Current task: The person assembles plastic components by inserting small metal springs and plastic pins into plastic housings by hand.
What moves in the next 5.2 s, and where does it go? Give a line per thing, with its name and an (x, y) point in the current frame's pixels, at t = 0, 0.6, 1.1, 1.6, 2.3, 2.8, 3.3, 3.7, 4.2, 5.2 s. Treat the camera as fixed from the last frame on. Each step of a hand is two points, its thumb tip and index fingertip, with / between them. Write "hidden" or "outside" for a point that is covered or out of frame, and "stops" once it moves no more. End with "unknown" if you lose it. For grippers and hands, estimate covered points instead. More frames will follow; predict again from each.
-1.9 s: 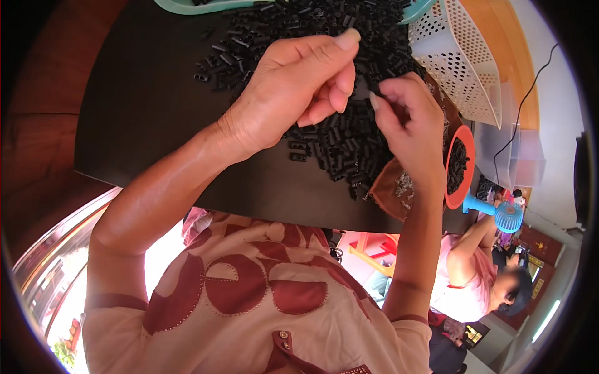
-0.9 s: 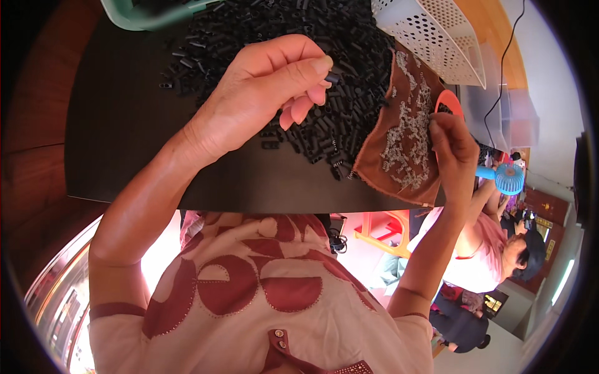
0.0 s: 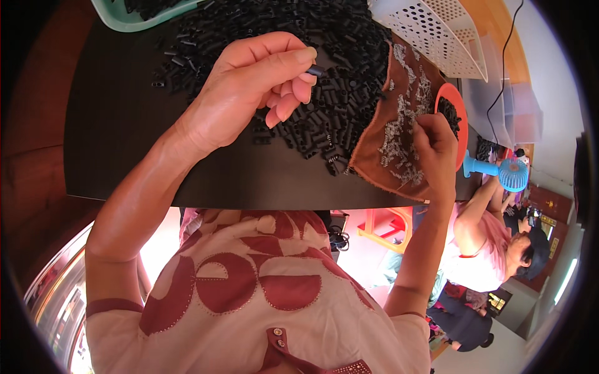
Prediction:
black plastic housing: (315, 71) (324, 72) (324, 61) (303, 43) (271, 19) (282, 26) (290, 34) (302, 47) (318, 65) (329, 76)
small metal spring: hidden (376, 83) (332, 54) hidden hidden hidden hidden hidden hidden hidden
black plastic pin: hidden hidden hidden hidden hidden hidden hidden (338, 59) (334, 70) (336, 82)
left hand: (302, 50)/(313, 68) (314, 50)/(325, 73) (309, 38)/(323, 71) (308, 35)/(321, 67) (254, 2)/(274, 29) (265, 10)/(278, 38) (275, 15)/(287, 40) (289, 27)/(303, 51) (302, 42)/(315, 62) (322, 51)/(326, 79)
right hand: (418, 125)/(419, 124) (390, 79)/(383, 69) (338, 63)/(340, 54) (319, 66)/(321, 55) (334, 53)/(328, 45) (327, 57)/(328, 52) (325, 54)/(323, 46) (341, 55)/(343, 45) (348, 72)/(350, 62) (347, 88)/(355, 86)

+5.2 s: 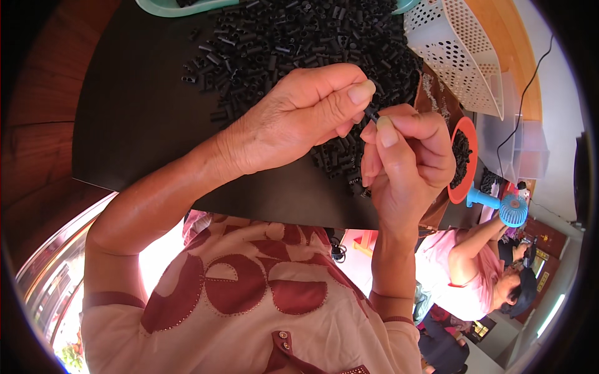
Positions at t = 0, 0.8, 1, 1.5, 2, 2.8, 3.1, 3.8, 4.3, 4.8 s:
black plastic housing: (369, 109) (362, 115) (359, 116) (359, 117) (361, 126) (365, 129) (360, 141) (365, 157) hidden hidden
black plastic pin: (375, 118) (367, 121) (363, 122) (366, 126) (364, 135) (367, 138) hidden hidden hidden hidden
left hand: (369, 86)/(364, 110) (367, 92)/(358, 120) (363, 93)/(354, 119) (361, 97)/(361, 117) (364, 104)/(361, 122) (366, 104)/(360, 126) (368, 106)/(349, 139) (376, 127)/(335, 159) (360, 90)/(338, 142) (323, 28)/(323, 80)
right hand: (384, 125)/(393, 126) (373, 128)/(384, 125) (371, 131)/(380, 128) (375, 137)/(384, 132) (364, 143)/(378, 141) (361, 145)/(377, 122) (343, 153)/(362, 103) (338, 161)/(366, 135) (439, 152)/(449, 145) (448, 147)/(452, 138)

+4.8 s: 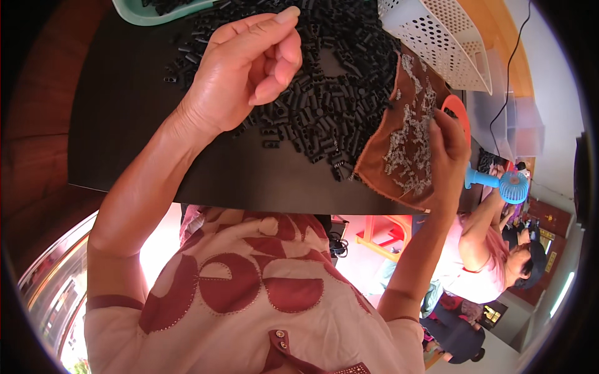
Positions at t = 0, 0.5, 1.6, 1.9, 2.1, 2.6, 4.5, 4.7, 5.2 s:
black plastic housing: hidden hidden (345, 58) (349, 62) (337, 46) (345, 67) (330, 65) (329, 64) (326, 62)
left hand: (288, 9)/(293, 56) (289, 10)/(291, 52) (334, 34)/(321, 62) (345, 50)/(337, 71) (327, 30)/(340, 56) (334, 49)/(342, 69) (318, 47)/(327, 63) unknown
right hand: (438, 123)/(441, 114) (370, 61)/(368, 54) (350, 70)/(357, 56) (354, 68)/(353, 49) (367, 72)/(372, 52) (416, 94)/(417, 86) (427, 123)/(424, 117) (427, 124)/(425, 118) (428, 120)/(427, 112)

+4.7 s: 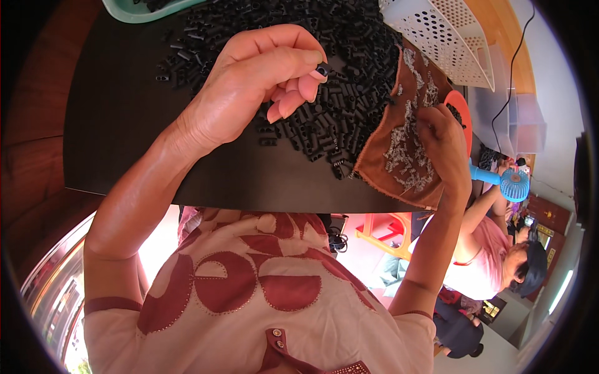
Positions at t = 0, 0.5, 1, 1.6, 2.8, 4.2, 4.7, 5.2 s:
black plastic housing: (322, 65) (319, 62) (322, 64) (326, 67) (333, 68) (275, 23) (279, 23) (283, 29)
small metal spring: hidden hidden hidden (402, 111) (340, 70) hidden hidden hidden
right hand: (425, 121)/(423, 115) (426, 117)/(426, 109) (427, 116)/(425, 106) (414, 100)/(406, 79) (353, 59)/(348, 23) (356, 59)/(351, 51) (355, 44)/(351, 36) (353, 50)/(348, 42)

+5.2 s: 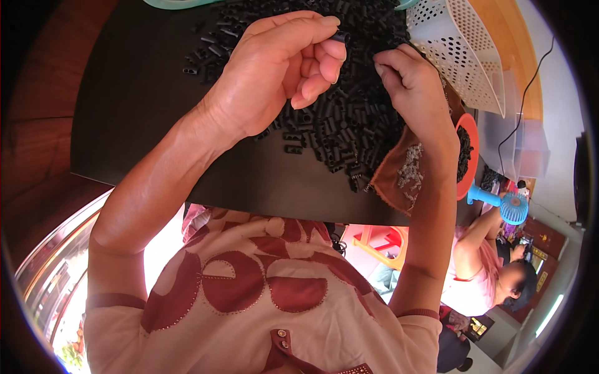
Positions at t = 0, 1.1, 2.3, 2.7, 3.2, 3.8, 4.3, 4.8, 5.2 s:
black plastic housing: (338, 37) (352, 48) (368, 83) (373, 96) (373, 104) stops
black plastic pin: hidden hidden (400, 122) (391, 116) (386, 116) (382, 114) (383, 115) (380, 113) (376, 113)
left hand: (325, 15)/(340, 50) (340, 27)/(346, 57) (364, 61)/(364, 87) (370, 72)/(366, 99) (372, 81)/(370, 105) (372, 82)/(370, 106) (376, 82)/(365, 112) (383, 80)/(360, 118) (379, 73)/(360, 111)
right hand: (384, 66)/(380, 57) (375, 58)/(378, 54) (398, 128)/(412, 121) (393, 126)/(406, 119) (393, 127)/(402, 117) (386, 125)/(396, 120) (386, 128)/(396, 123) (381, 126)/(389, 120) (376, 122)/(386, 116)

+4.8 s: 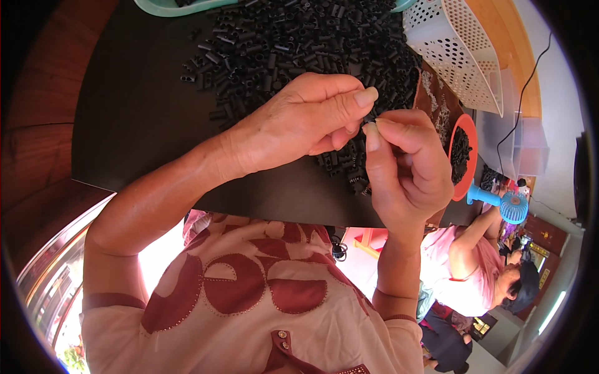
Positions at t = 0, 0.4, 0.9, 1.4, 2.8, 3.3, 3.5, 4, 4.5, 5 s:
black plastic housing: (369, 116) (366, 115) (371, 137) (371, 138) (369, 140) (370, 139) (370, 142) (369, 148) (468, 157) hidden
black plastic pin: (373, 121) (369, 121) (373, 146) (373, 146) hidden hidden hidden hidden hidden hidden
left hand: (374, 88)/(352, 126) (370, 81)/(352, 118) (373, 107)/(364, 136) (379, 106)/(369, 136) (382, 110)/(361, 138) (375, 114)/(364, 138) (372, 116)/(355, 145) (375, 126)/(352, 154) (357, 84)/(349, 118) (331, 44)/(331, 78)
right hand: (374, 132)/(380, 128) (368, 129)/(378, 124) (363, 151)/(383, 143) (365, 149)/(384, 142) (354, 140)/(376, 121) (357, 142)/(381, 132) (352, 146)/(380, 136) (356, 153)/(384, 144) (467, 161)/(473, 157) (378, 161)/(381, 144)

